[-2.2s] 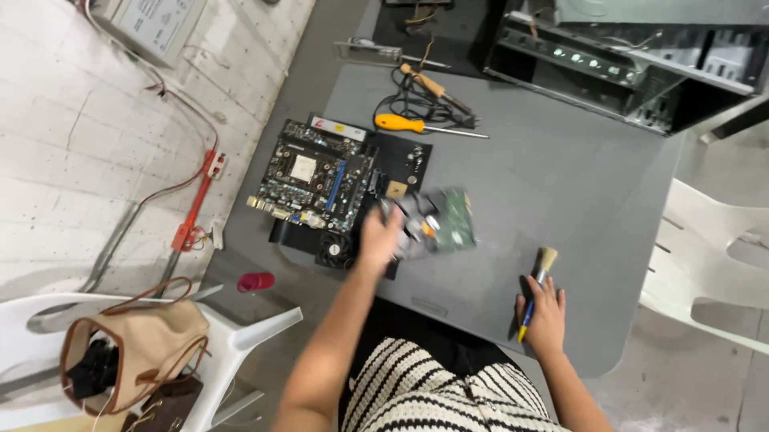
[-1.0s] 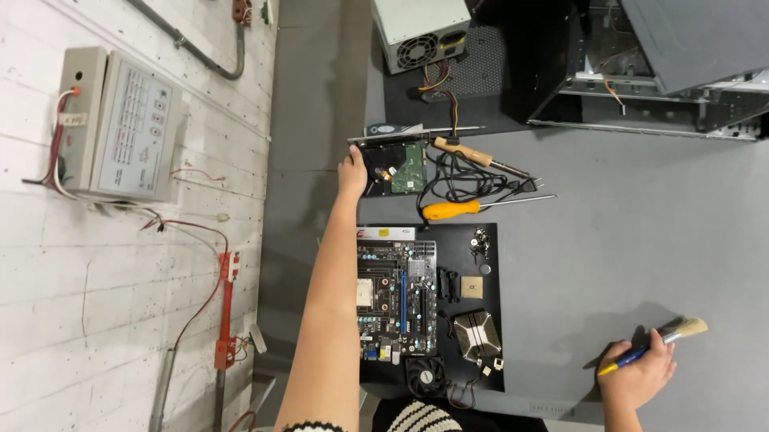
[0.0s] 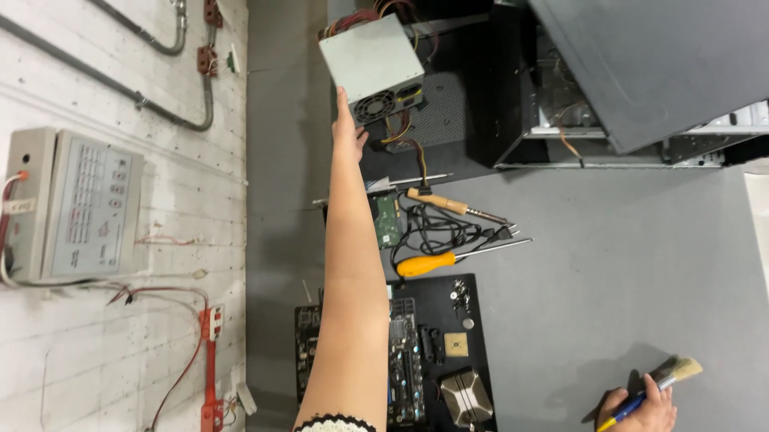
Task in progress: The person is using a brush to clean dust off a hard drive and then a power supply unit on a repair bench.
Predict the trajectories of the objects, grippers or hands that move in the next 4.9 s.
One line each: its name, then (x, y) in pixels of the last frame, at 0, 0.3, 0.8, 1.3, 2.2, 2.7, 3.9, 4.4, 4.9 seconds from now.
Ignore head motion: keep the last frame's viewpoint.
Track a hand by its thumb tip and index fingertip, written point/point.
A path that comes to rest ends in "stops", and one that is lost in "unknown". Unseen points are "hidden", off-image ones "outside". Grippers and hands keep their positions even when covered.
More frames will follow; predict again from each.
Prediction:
paintbrush with blue and yellow handle: (649, 394) (647, 396) (649, 394) (651, 398) outside (751, 422) outside outside outside
power supply unit with cables: (374, 72) (374, 74) (311, 81) (416, 131) (710, 408) (661, 411) outside outside outside
gray metal power supply cover: (370, 58) (370, 61) (304, 59) (422, 119) (721, 405) (666, 411) outside outside outside
left hand: (342, 90)/(339, 114) (349, 90)/(344, 113) (273, 98)/(273, 106) (304, 116)/(230, 92) outside outside outside/(623, 397) (645, 412)/(613, 388) outside
right hand: (627, 392)/(649, 378) (628, 394)/(649, 379) (625, 393)/(646, 374) (632, 398)/(652, 380) outside/(768, 406) (716, 410)/(729, 397) outside outside outside

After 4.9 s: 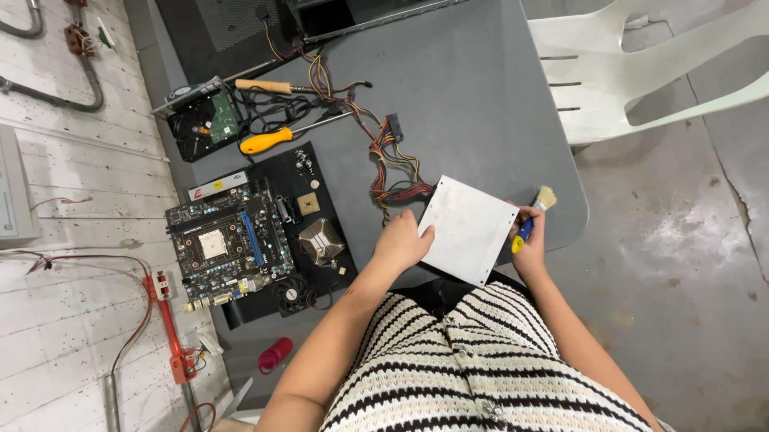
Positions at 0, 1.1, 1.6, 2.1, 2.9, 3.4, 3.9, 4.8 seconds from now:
paintbrush with blue and yellow handle: (531, 220) (537, 229) (528, 236) (528, 234) (520, 235) (516, 233) (515, 232) (530, 219)
power supply unit with cables: (467, 230) (472, 234) (461, 232) (460, 227) (456, 225) (448, 226) (448, 227) (448, 217)
gray metal power supply cover: (469, 229) (473, 233) (464, 232) (461, 225) (460, 226) (453, 229) (451, 229) (448, 216)
left hand: (432, 227)/(411, 224) (455, 200)/(442, 188) (484, 201)/(456, 181) (399, 204)/(395, 204) (473, 191)/(462, 169) (476, 190)/(450, 176) (462, 177)/(435, 171) (395, 218)/(374, 210)
right hand: (510, 222)/(521, 210) (512, 235)/(527, 222) (501, 255)/(512, 229) (503, 249)/(518, 231) (492, 254)/(509, 233) (490, 256)/(504, 234) (488, 253)/(502, 231) (514, 221)/(512, 208)

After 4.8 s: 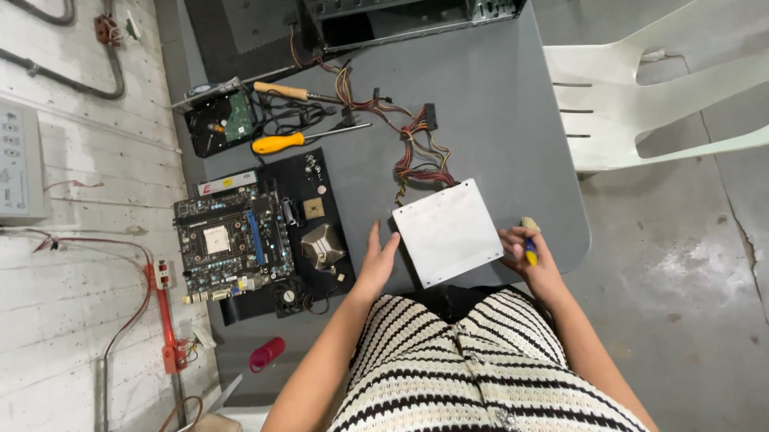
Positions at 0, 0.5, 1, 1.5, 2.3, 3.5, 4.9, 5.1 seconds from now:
paintbrush with blue and yellow handle: (530, 242) (504, 235) (509, 238) (501, 228) (515, 230) (629, 253) (646, 218) (602, 276)
gray metal power supply cover: (448, 233) (446, 233) (447, 232) (442, 233) (456, 242) (556, 213) (560, 232) (565, 230)
left hand: (396, 230)/(376, 221) (412, 214)/(394, 220) (409, 223)/(393, 217) (410, 230)/(380, 215) (419, 246)/(377, 220) (581, 233)/(531, 182) (549, 235)/(543, 190) (553, 235)/(542, 189)
right hand: (514, 244)/(513, 230) (487, 227)/(493, 222) (484, 235)/(495, 228) (481, 236)/(490, 215) (495, 253)/(506, 223) (639, 233)/(614, 236) (643, 211)/(641, 219) (592, 273)/(593, 274)

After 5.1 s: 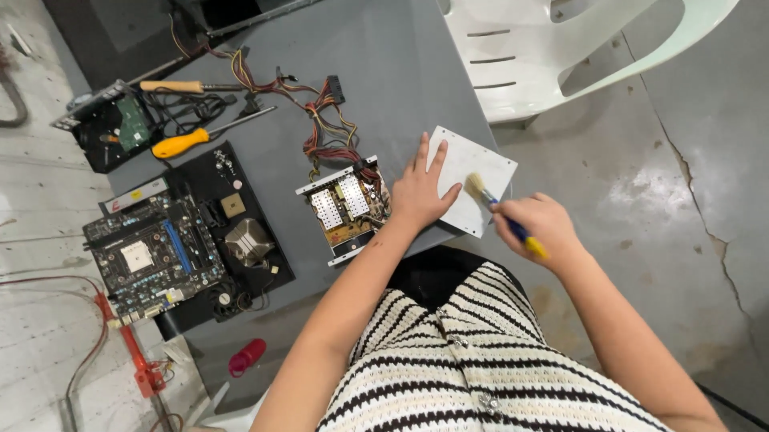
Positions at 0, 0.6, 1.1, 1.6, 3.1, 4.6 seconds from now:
paintbrush with blue and yellow handle: (506, 218) (547, 211) (505, 190) (470, 243) (536, 217) (539, 201)
gray metal power supply cover: (469, 180) (453, 157) (447, 162) (432, 160) (459, 132) (455, 143)
left hand: (460, 187)/(443, 142) (441, 147)/(409, 141) (427, 153)/(419, 149) (412, 194)/(389, 152) (476, 152)/(459, 97) (445, 162)/(432, 100)
right hand: (496, 218)/(498, 218) (559, 207)/(539, 199) (499, 197)/(497, 195) (466, 253)/(464, 230) (533, 223)/(537, 198) (549, 200)/(534, 188)

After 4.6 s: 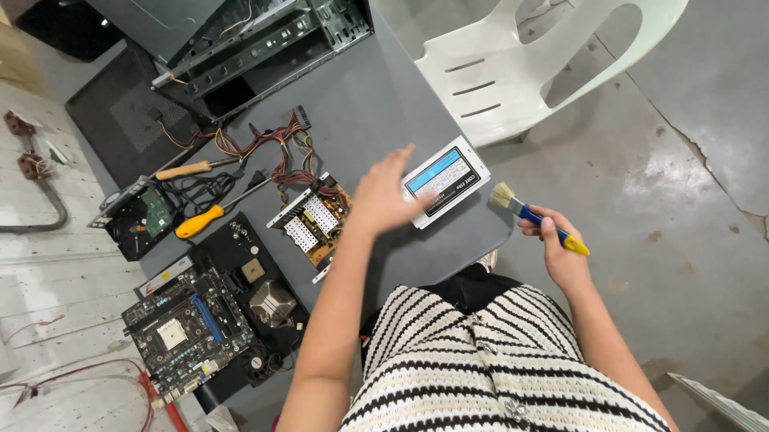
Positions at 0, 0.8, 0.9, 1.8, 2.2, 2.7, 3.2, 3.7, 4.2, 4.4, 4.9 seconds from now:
paintbrush with blue and yellow handle: (537, 220) (461, 244) (499, 210) (472, 206) (477, 202) (435, 232) (458, 186) (457, 184) (430, 228) (460, 178) (463, 185)
gray metal power supply cover: (443, 181) (454, 209) (449, 213) (448, 216) (443, 219) (444, 212) (442, 221) (443, 220) (451, 209) (444, 218) (444, 220)
left hand: (438, 201)/(415, 146) (440, 207)/(425, 172) (431, 208)/(417, 175) (429, 211)/(417, 180) (413, 196)/(419, 181) stops
right hand: (547, 218)/(530, 207) (468, 255)/(462, 244) (502, 218)/(498, 210) (480, 218)/(474, 206) (475, 226)/(474, 207) (442, 244)/(436, 236) (462, 191)/(458, 188) (459, 186)/(460, 183) (431, 227)/(428, 227) (461, 187)/(460, 183) (465, 187)/(463, 185)

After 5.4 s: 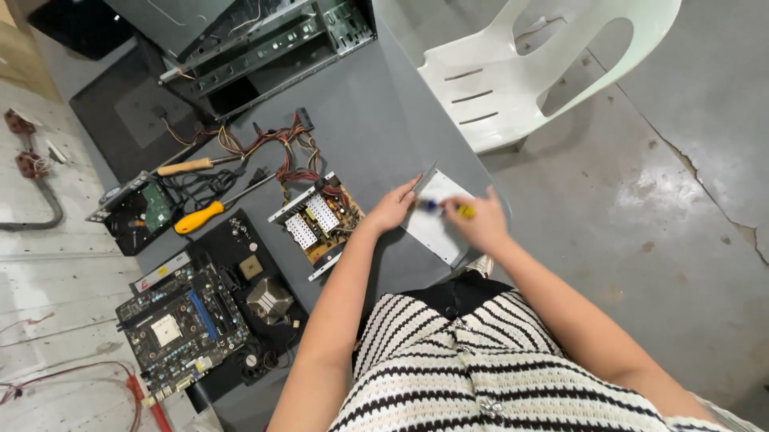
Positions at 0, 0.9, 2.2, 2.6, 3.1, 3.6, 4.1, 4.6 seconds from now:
paintbrush with blue and yellow handle: (442, 208) (509, 171) (475, 230) (454, 228) (450, 189) (455, 185) (463, 191) (429, 217)
gray metal power supply cover: (441, 216) (439, 211) (446, 188) (433, 183) (428, 176) stops
left hand: (413, 191)/(418, 179) (400, 194)/(415, 169) (451, 221)/(439, 170) (441, 210)/(425, 160) (434, 198)/(420, 152) stops
right hand: (448, 207)/(446, 205) (513, 178)/(506, 173) (479, 232)/(473, 228) (450, 229)/(445, 224) (449, 187)/(448, 188) (460, 186)/(460, 175) (460, 192)/(463, 190) (423, 223)/(427, 219)

